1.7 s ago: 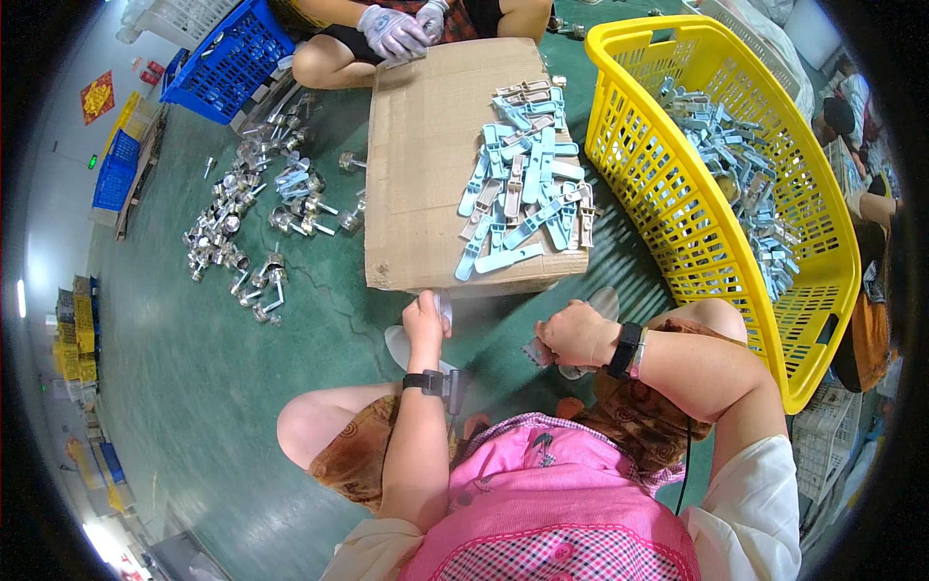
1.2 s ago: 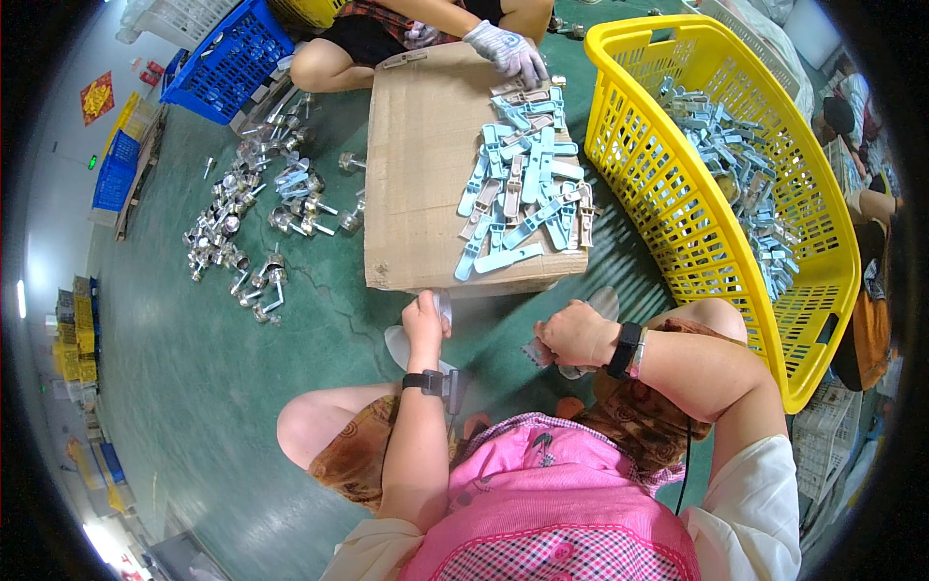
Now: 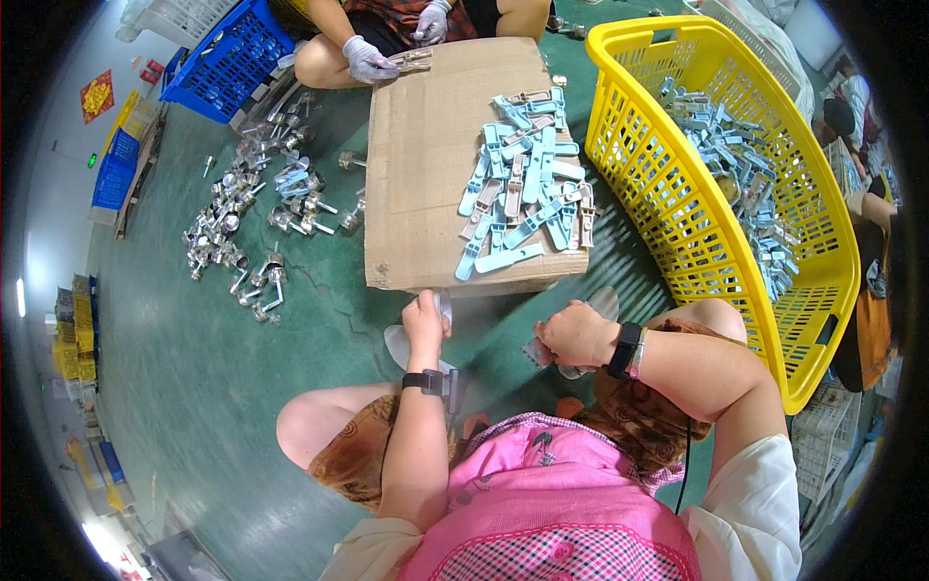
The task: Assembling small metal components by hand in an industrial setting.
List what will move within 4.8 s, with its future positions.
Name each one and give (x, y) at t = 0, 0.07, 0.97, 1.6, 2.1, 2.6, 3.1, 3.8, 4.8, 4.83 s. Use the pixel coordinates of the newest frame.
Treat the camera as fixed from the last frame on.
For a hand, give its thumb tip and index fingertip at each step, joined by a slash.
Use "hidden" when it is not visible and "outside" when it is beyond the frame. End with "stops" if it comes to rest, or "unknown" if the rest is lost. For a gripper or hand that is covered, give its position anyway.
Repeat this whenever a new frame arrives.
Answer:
clear tape roll: (443, 309) (443, 309) (442, 308) (443, 309) (443, 309) (443, 308) (443, 308) (443, 308) (405, 321) (411, 319)
small metal tape cutter: (539, 352) (538, 351) (538, 351) (538, 352) (539, 352) (538, 353) (538, 352) (538, 353) (490, 349) (494, 346)
left hand: (427, 288)/(441, 307) (427, 288)/(441, 307) (427, 288)/(442, 305) (428, 289)/(442, 307) (427, 289)/(442, 306) (427, 288)/(442, 305) (426, 288)/(442, 305) (427, 288)/(443, 305) (391, 292)/(405, 306) (395, 289)/(409, 304)
right hand: (555, 353)/(552, 339) (555, 353)/(552, 339) (556, 352)/(553, 339) (557, 351)/(553, 338) (556, 352)/(553, 339) (556, 352)/(553, 339) (556, 353)/(553, 340) (555, 352)/(553, 339) (511, 348)/(518, 343) (516, 348)/(520, 342)

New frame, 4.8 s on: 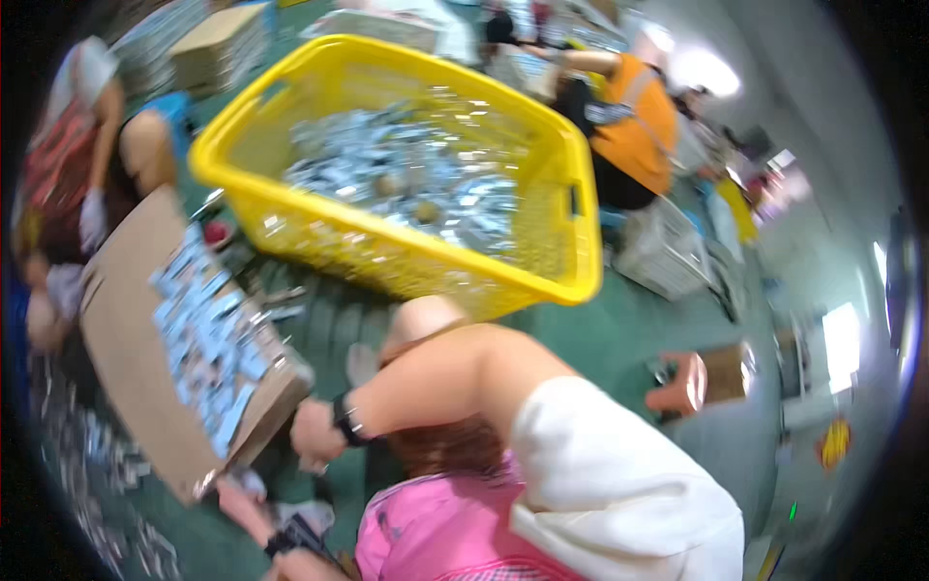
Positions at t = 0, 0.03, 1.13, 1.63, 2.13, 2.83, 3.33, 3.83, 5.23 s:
clear tape roll: (248, 484) (250, 479) (248, 467) (250, 467) (251, 464) (253, 462) (272, 453) (259, 461) (259, 462)
small metal tape cutter: (312, 465) (313, 460) (311, 470) (317, 472) (325, 462) (327, 458) (352, 439) (346, 444) (346, 444)
left hand: (220, 470)/(238, 472) (220, 465)/(240, 469) (217, 459)/(243, 466) (217, 460)/(240, 467) (221, 455)/(238, 458) (221, 453)/(241, 456) (240, 457)/(256, 464) stops
right hand: (325, 451)/(327, 443) (329, 448)/(329, 440) (326, 454)/(324, 448) (344, 456)/(329, 449) (352, 451)/(338, 443) (356, 446)/(340, 439) (357, 437)/(355, 431) (358, 428)/(352, 427) (360, 428)/(353, 426)

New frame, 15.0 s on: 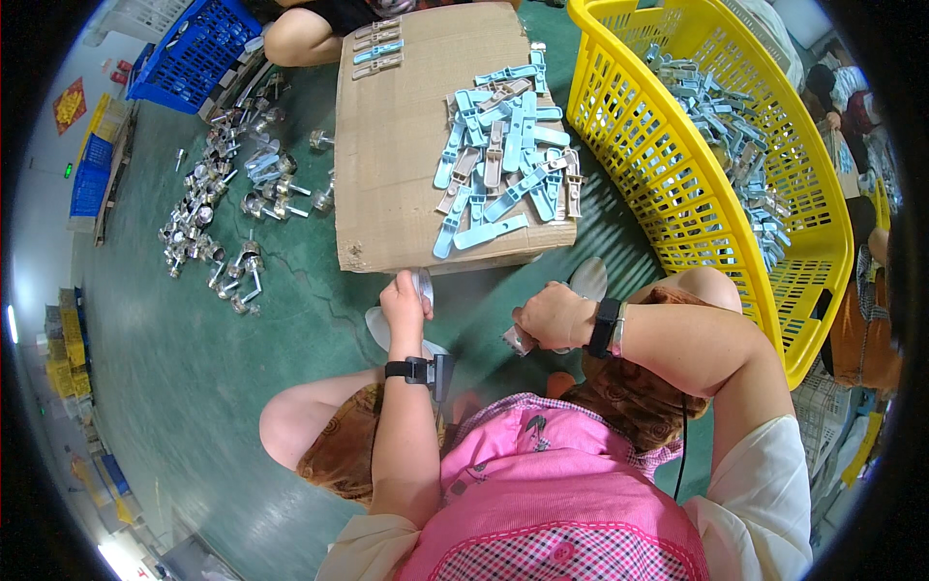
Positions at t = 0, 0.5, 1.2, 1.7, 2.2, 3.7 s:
clear tape roll: (421, 288) (422, 288) (422, 288) (420, 289) (422, 289) (413, 310)
small metal tape cutter: (518, 338) (518, 339) (518, 338) (517, 338) (530, 311) hidden
left hand: (403, 269)/(420, 289) (404, 267)/(420, 287) (404, 267)/(419, 289) (402, 268)/(418, 286) (402, 268)/(420, 283) (389, 278)/(404, 305)
right hand: (538, 331)/(533, 324) (539, 331)/(533, 324) (540, 331)/(533, 324) (538, 331)/(534, 325) (558, 315)/(543, 307) (562, 188)/(560, 171)

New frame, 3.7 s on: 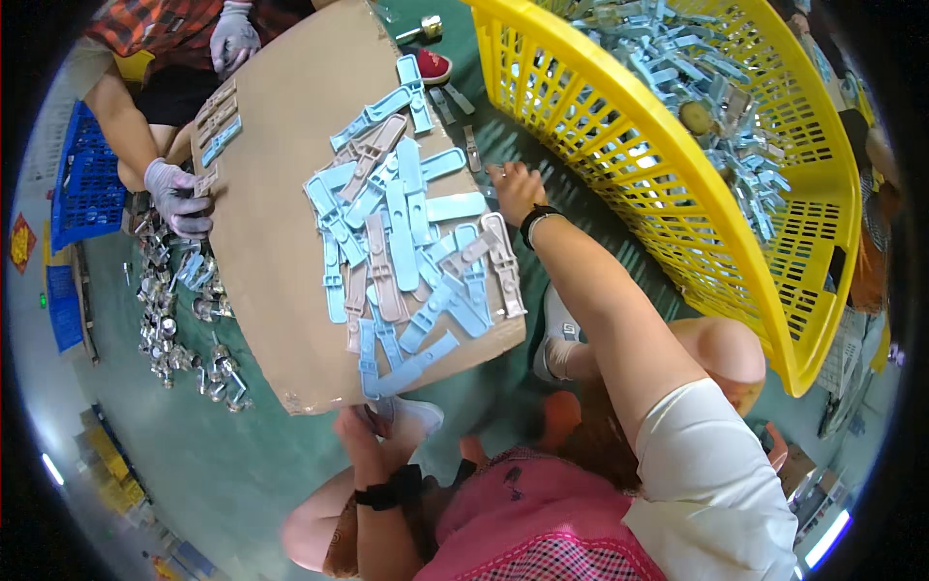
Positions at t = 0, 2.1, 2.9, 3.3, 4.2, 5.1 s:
clear tape roll: (376, 417) (378, 428) hidden hidden hidden (352, 434)
light blue plastic clip half: (492, 193) (303, 152) stops
beige plastic clip half: (496, 171) (309, 133) stops
left hand: (339, 394)/(365, 413) (363, 411)/(370, 416) (388, 418)/(373, 415) (392, 415)/(373, 412) (364, 439)/(384, 447) (341, 430)/(361, 433)
right hand: (504, 192)/(496, 171) (478, 155)/(468, 117) (465, 120)/(465, 118) (489, 114)/(490, 112) (478, 148)/(479, 139) (521, 140)/(519, 131)

